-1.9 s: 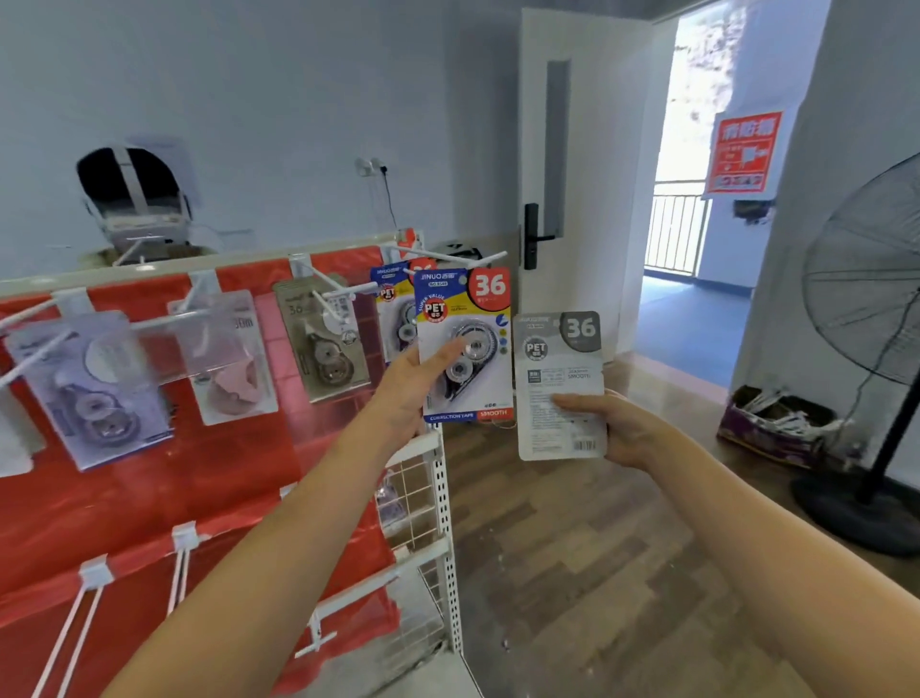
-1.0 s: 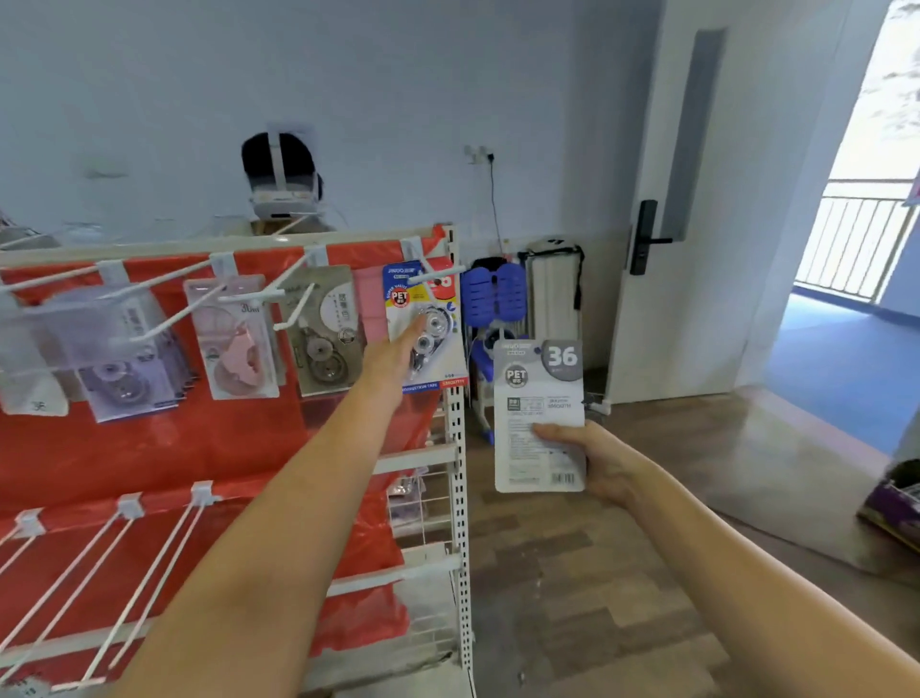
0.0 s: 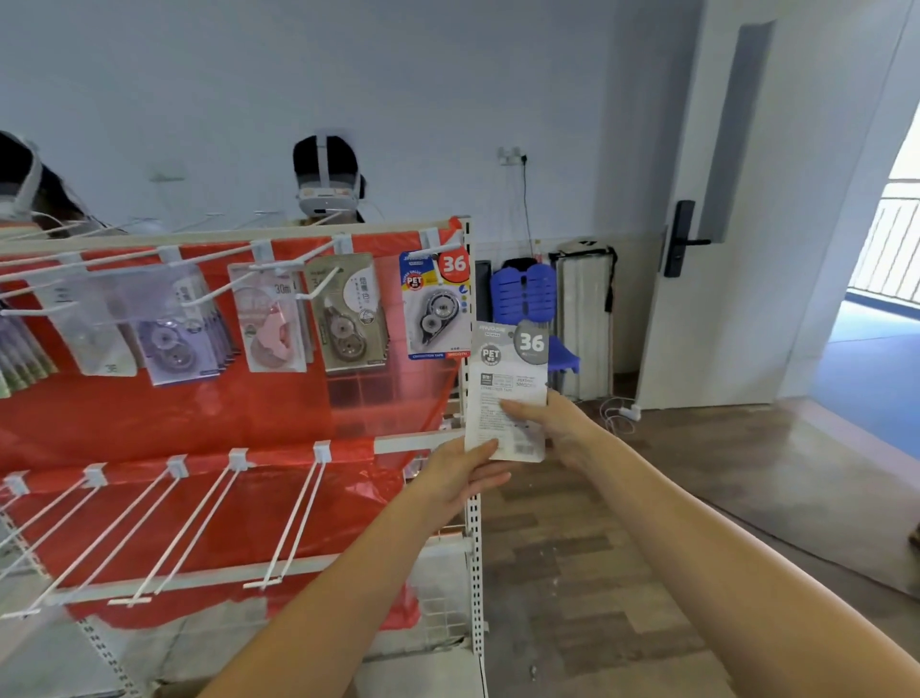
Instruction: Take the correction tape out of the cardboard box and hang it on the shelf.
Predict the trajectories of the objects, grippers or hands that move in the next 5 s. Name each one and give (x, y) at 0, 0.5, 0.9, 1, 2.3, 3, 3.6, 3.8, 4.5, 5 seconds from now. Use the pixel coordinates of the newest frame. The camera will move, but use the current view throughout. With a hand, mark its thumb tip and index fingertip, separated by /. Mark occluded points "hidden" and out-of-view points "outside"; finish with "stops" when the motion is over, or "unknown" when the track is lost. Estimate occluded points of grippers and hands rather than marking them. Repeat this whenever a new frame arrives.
blue and yellow correction tape pack: (507, 391) (536, 373) (539, 368) (530, 365) (451, 345) (449, 321) (440, 301) (444, 292) (444, 292) hidden
left hand: (497, 443)/(503, 433) (523, 440)/(513, 390) (435, 437)/(427, 399) (413, 434)/(407, 402) (394, 450)/(388, 418) (407, 446)/(405, 420) (354, 456)/(348, 438) (311, 456)/(304, 442) (90, 581)/(95, 561) outside
right hand: (497, 408)/(497, 395) (502, 398)/(508, 387) (525, 396)/(527, 374) (521, 395)/(521, 377) (453, 384)/(443, 365) (449, 351)/(450, 344) (429, 365)/(433, 362) (404, 416)/(407, 411) (155, 584)/(171, 554) outside/(217, 694)

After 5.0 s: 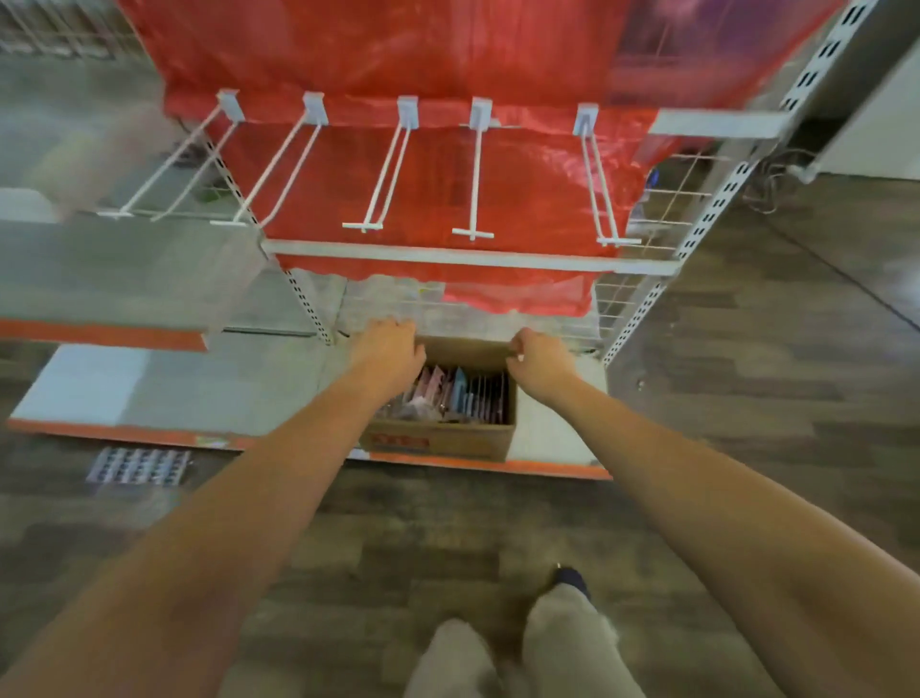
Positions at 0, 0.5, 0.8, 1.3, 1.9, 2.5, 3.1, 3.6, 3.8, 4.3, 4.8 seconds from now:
peach correction tape pack: hidden hidden hidden hidden (492, 398) (481, 385) (477, 391) (473, 375) (468, 379) (511, 413) (438, 273)
pink panda correction tape pack: hidden hidden (424, 388) (424, 388) (424, 388) (424, 388) (424, 391) (409, 373) (408, 379) (416, 413) (192, 308)
left hand: (417, 336)/(406, 328) (411, 395)/(401, 395) (416, 397)/(409, 398) (418, 395)/(414, 400) (417, 404)/(417, 404) (413, 392)/(407, 395) (417, 394)/(412, 403) (399, 379)/(402, 382) (398, 387)/(404, 388) (399, 422)/(415, 419) (196, 326)/(246, 324)
right hand: (515, 354)/(515, 346) (524, 406)/(523, 400) (502, 404)/(505, 400) (491, 402)/(498, 395) (489, 414)/(498, 408) (482, 397)/(487, 397) (483, 405)/(484, 403) (464, 385)/(467, 380) (463, 394)/(463, 385) (510, 444)/(503, 429) (435, 347)/(422, 309)

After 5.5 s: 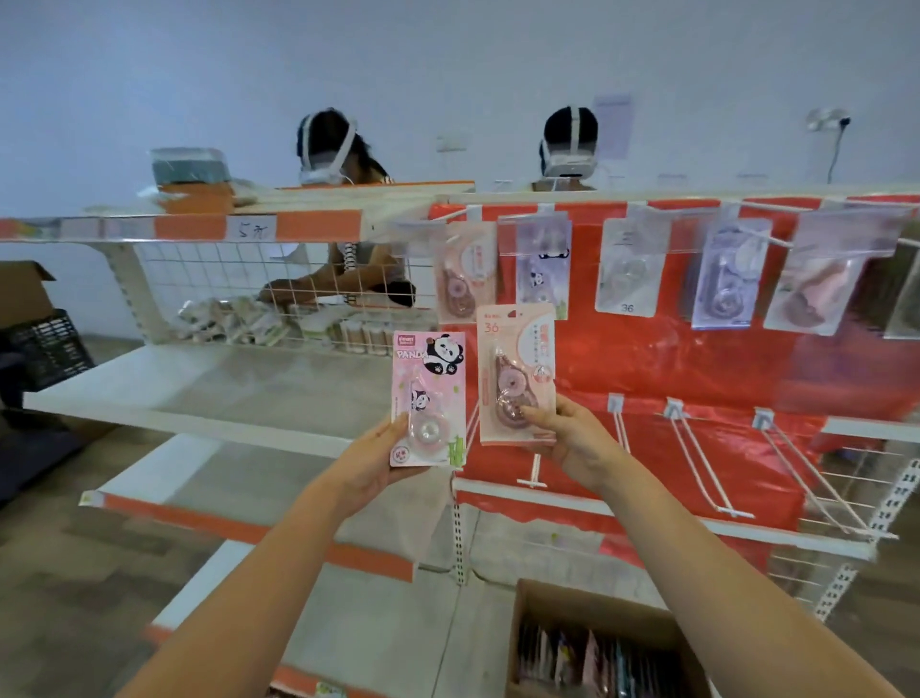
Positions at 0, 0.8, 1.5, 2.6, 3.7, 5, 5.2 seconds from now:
peach correction tape pack: (517, 374) (435, 285) (429, 294) (456, 276) stops
pink panda correction tape pack: (428, 400) (402, 344) (401, 345) (412, 372) (721, 423) (494, 540) (503, 534)
left hand: (410, 417)/(427, 414) (399, 355)/(415, 355) (394, 357)/(412, 362) (402, 385)/(418, 389) (688, 434)/(708, 432) (472, 558)/(485, 556) (483, 551)/(494, 548)
right hand: (520, 413)/(514, 398) (439, 329)/(435, 310) (427, 328)/(430, 315) (474, 348)/(493, 346) (913, 449)/(916, 446) (597, 579)/(594, 569) (582, 565)/(581, 555)

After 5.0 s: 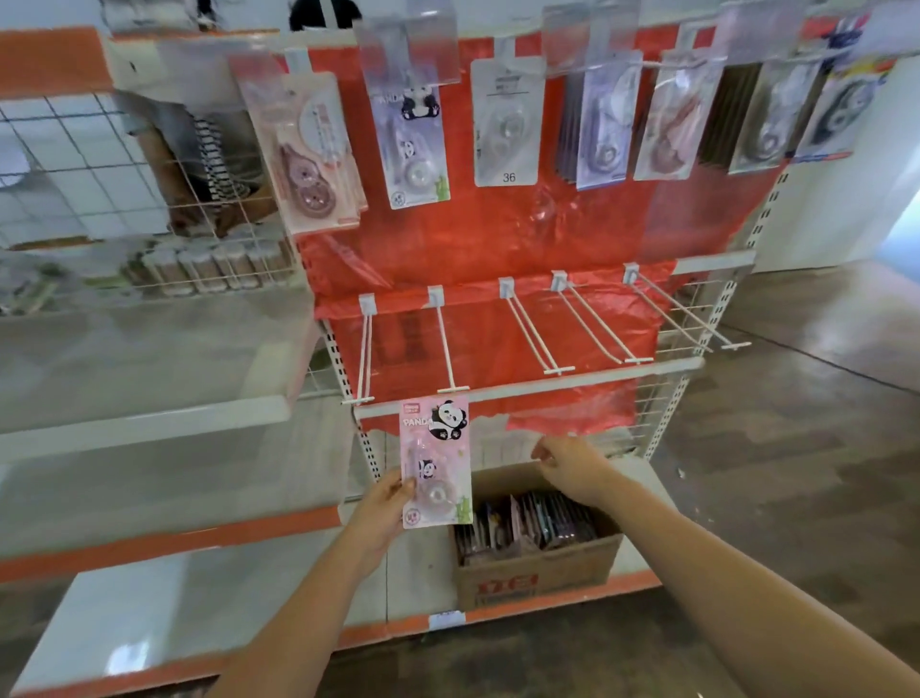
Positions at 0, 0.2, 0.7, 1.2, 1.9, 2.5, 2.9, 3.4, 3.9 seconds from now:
pink panda correction tape pack: (436, 461) (439, 450) (432, 456) (418, 468) (377, 466) (378, 426) (379, 382) stops
left hand: (415, 485)/(427, 479) (421, 473)/(431, 466) (416, 463)/(421, 453) (401, 465)/(411, 460) (358, 452)/(368, 446) (361, 419)/(368, 409) (366, 379)/(364, 369) (381, 398)/(378, 395) (467, 465)/(464, 461)
right hand: (542, 458)/(534, 450) (519, 450)/(514, 442) (489, 447)/(487, 438) (474, 444)/(473, 441) (445, 455)/(441, 449) (449, 469)/(448, 464) (469, 477)/(464, 461) (482, 477)/(478, 463) (528, 491)/(526, 482)

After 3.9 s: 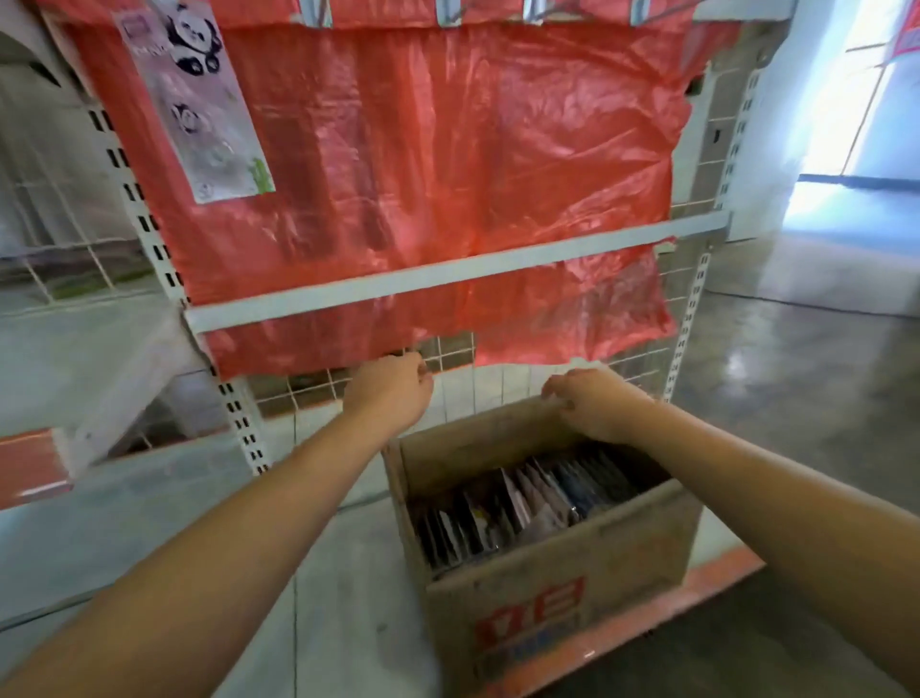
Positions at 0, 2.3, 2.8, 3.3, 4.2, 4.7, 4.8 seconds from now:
white correction tape pack: hidden (453, 561) (457, 561) (464, 522) (391, 356) (354, 343) (366, 345)
purple correction tape pack: hidden (621, 496) (631, 493) (615, 458) (526, 335) (496, 321) (503, 323)
left hand: (430, 365)/(423, 371) (451, 535)/(442, 527) (452, 530)/(446, 527) (455, 502)/(459, 506) (349, 315)/(367, 321) (315, 308)/(328, 306) (326, 309)/(337, 310)
right hand: (553, 402)/(544, 395) (607, 486)/(611, 490) (617, 480)/(621, 484) (619, 436)/(618, 449) (545, 289)/(531, 306) (517, 278)/(502, 300) (524, 278)/(509, 299)

